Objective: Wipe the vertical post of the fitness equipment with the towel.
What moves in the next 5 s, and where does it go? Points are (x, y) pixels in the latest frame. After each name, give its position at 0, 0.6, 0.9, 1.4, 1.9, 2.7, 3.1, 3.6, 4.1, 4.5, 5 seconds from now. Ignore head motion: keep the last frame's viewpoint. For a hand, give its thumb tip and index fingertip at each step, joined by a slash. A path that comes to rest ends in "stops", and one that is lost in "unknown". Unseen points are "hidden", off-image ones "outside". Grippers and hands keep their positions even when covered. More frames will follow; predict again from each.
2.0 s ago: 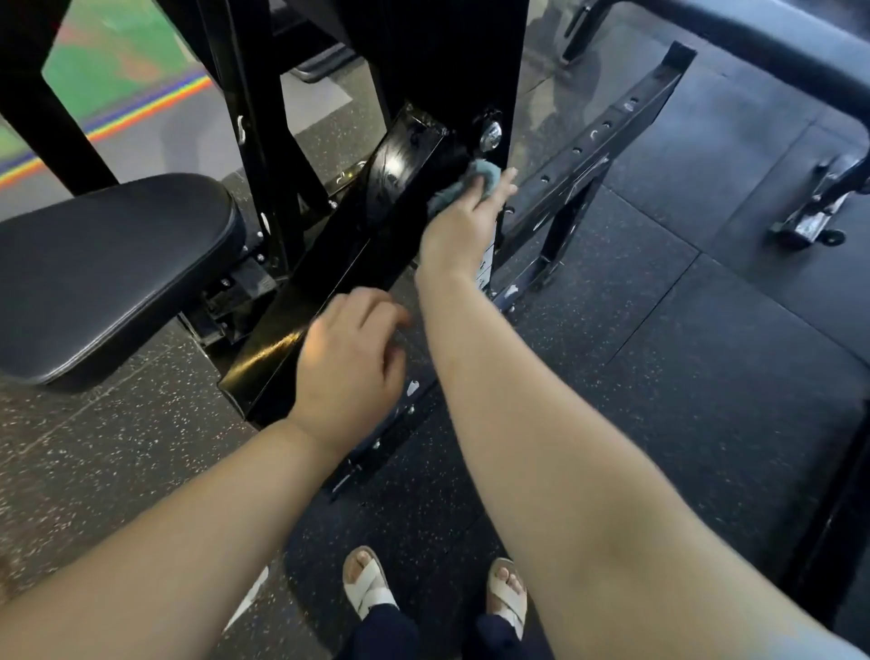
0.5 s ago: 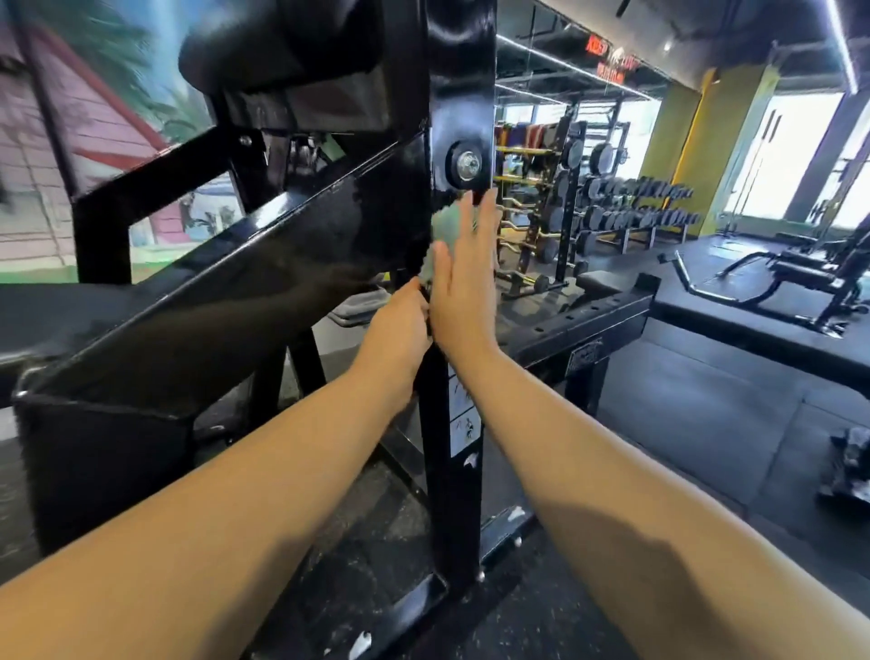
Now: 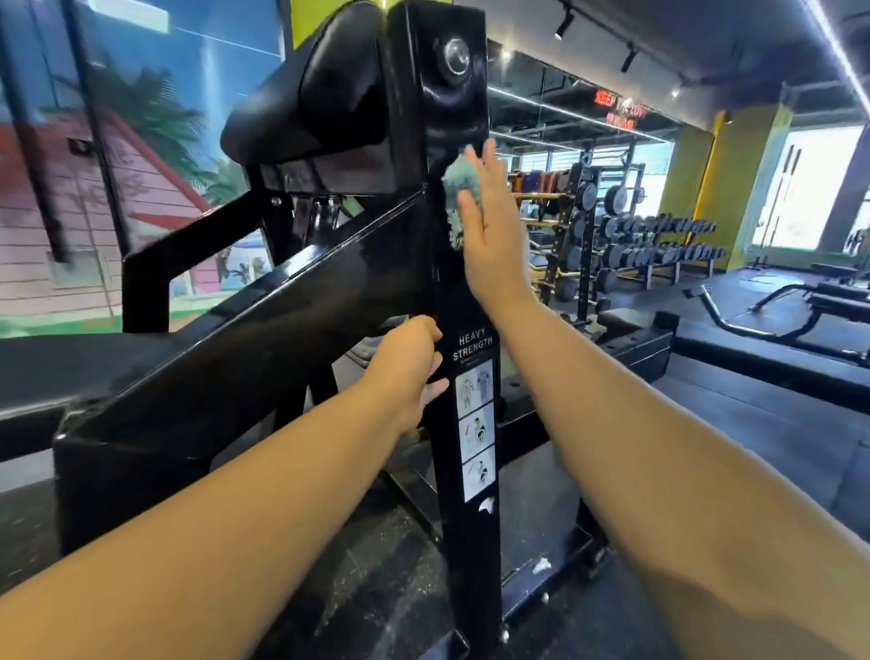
small light blue-green towel: (462, 191) (445, 308) (466, 296) (454, 332) (466, 416) (464, 486) (488, 516) (492, 483) (498, 541) (502, 534) (492, 528)
left hand: (437, 335)/(432, 324) (422, 359)/(434, 341) (424, 372)/(435, 347) (426, 380)/(434, 358) (426, 409)/(439, 386) (444, 472)/(458, 451) (449, 493)/(453, 452) (447, 530)/(442, 480) (445, 537)/(445, 500) (454, 560)/(454, 522) (445, 551)/(453, 528)
right hand: (462, 192)/(471, 147) (428, 321)/(452, 276) (457, 299)/(488, 268) (446, 341)/(469, 300) (456, 420)/(485, 388) (457, 489)/(485, 461) (483, 516)/(506, 503) (483, 494)/(499, 485) (489, 527)/(505, 521) (499, 536)/(513, 527) (483, 528)/(503, 519)

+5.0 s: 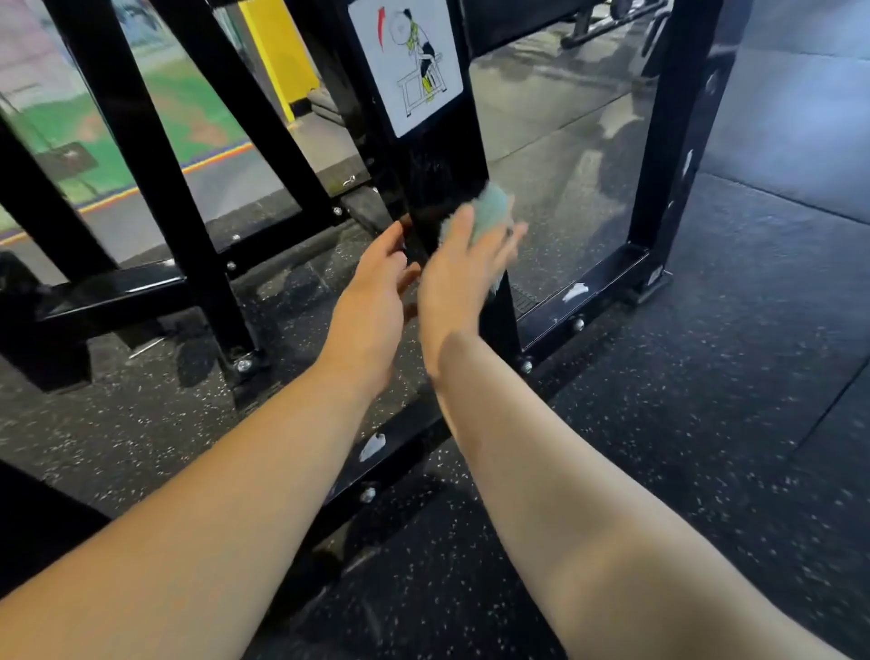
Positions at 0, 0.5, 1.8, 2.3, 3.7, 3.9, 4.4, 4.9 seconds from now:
small light blue-green towel: (485, 215) (502, 254) (514, 239) (510, 288) (511, 348) (506, 279) (507, 242) (463, 89)
left hand: (396, 249)/(409, 215) (408, 271)/(419, 237) (355, 155)/(367, 127) (364, 198)/(384, 172) (437, 337)/(446, 294) (424, 314)/(446, 287) (372, 166)/(394, 126) outside
right hand: (465, 212)/(505, 202) (483, 252)/(517, 245) (504, 243)/(526, 223) (499, 290)/(527, 275) (508, 341)/(527, 338) (496, 291)/(526, 262) (495, 237)/(530, 215) (445, 64)/(511, 23)

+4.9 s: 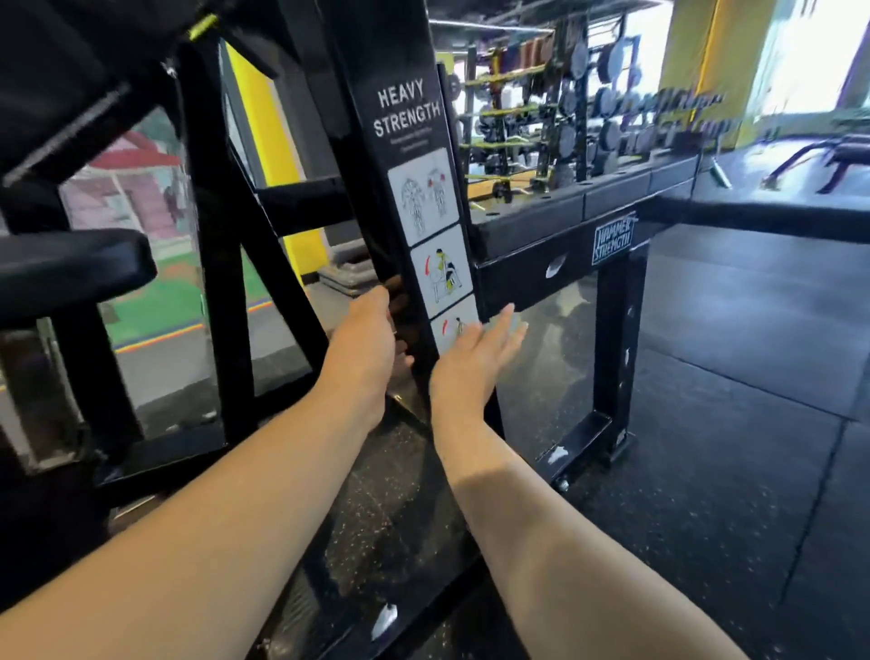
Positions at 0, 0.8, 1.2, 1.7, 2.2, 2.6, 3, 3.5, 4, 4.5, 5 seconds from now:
small light blue-green towel: (484, 344) (407, 81) outside outside outside outside outside outside outside outside outside
left hand: (384, 280)/(410, 287) (321, 137)/(332, 119) (309, 117)/(338, 112) outside outside outside outside (238, 30)/outside outside outside outside
right hand: (474, 333)/(509, 309) (393, 111)/(412, 27) (336, 27)/outside outside outside outside outside outside outside outside (14, 546)/outside

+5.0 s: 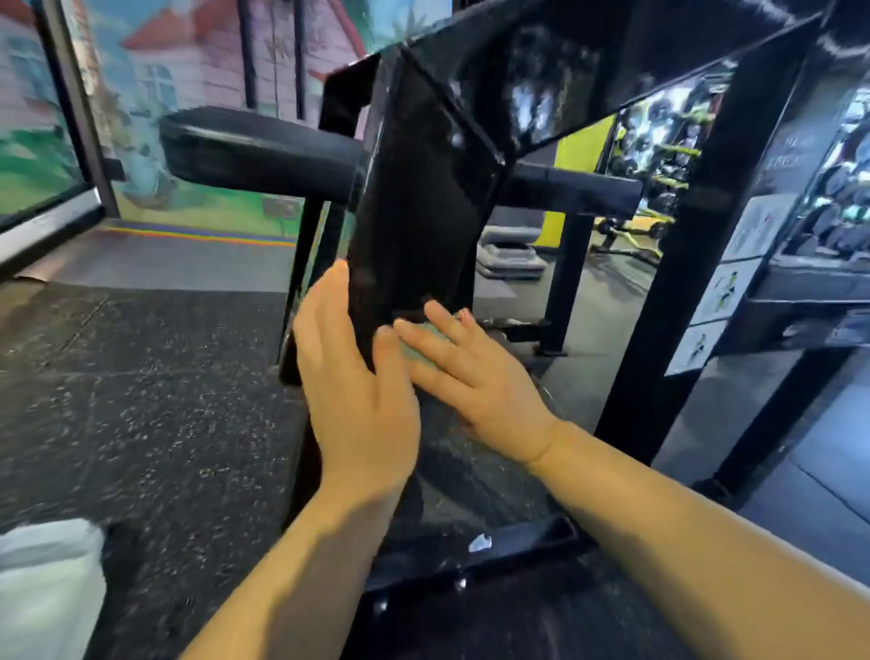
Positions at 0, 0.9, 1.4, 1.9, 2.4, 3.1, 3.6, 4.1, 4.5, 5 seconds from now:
small light blue-green towel: (421, 357) (552, 522) (510, 530) (522, 522) (520, 520) (392, 556) (379, 554) (358, 574) (340, 591) (386, 561)
left hand: (377, 324)/(350, 259) (435, 586)/(421, 553) (429, 583)/(412, 550) (428, 597)/(412, 553) (431, 600)/(420, 557) (384, 605)/(360, 560) (345, 646)/(343, 617) (309, 622)/(290, 616) (340, 642)/(316, 608) (393, 615)/(381, 568)
right hand: (426, 357)/(399, 331) (559, 515)/(559, 503) (519, 539)/(510, 520) (532, 528)/(525, 504) (529, 527)/(523, 510) (402, 565)/(398, 536) (389, 566)/(383, 538) (335, 584)/(328, 555) (349, 602)/(337, 569) (402, 590)/(394, 557)

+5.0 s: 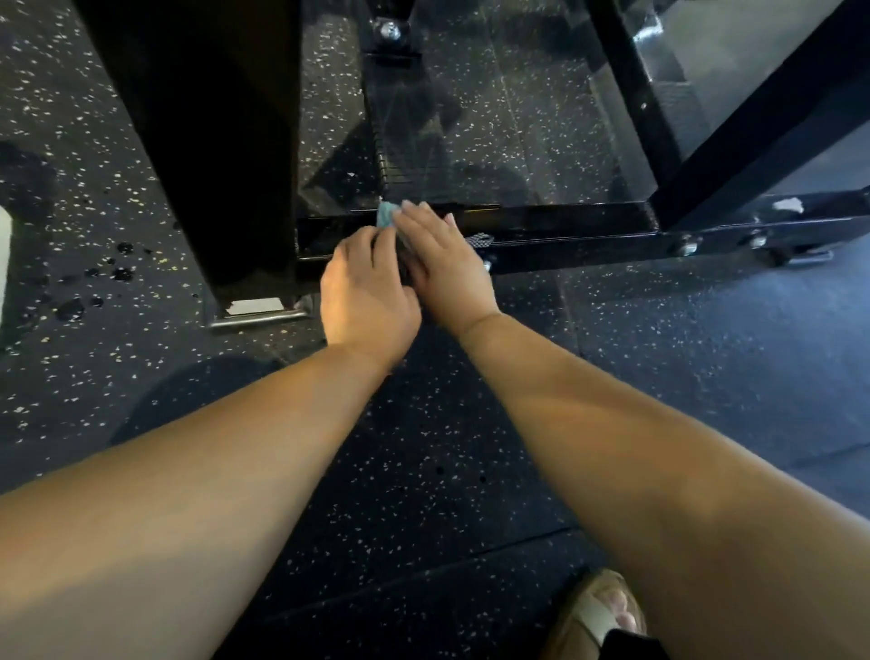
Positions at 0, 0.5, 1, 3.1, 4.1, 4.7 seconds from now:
small light blue-green towel: (389, 215) (534, 198) (513, 205) (489, 227) (413, 249) (319, 252)
left hand: (396, 278)/(380, 220) (454, 282)/(439, 229) (417, 290)/(403, 233) (332, 312)/(333, 277) (239, 278)/(211, 232) (251, 273)/(209, 231)
right hand: (410, 253)/(400, 213) (546, 219)/(553, 184) (523, 230)/(532, 192) (448, 246)/(477, 247) (402, 252)/(424, 250) (321, 233)/(305, 207)

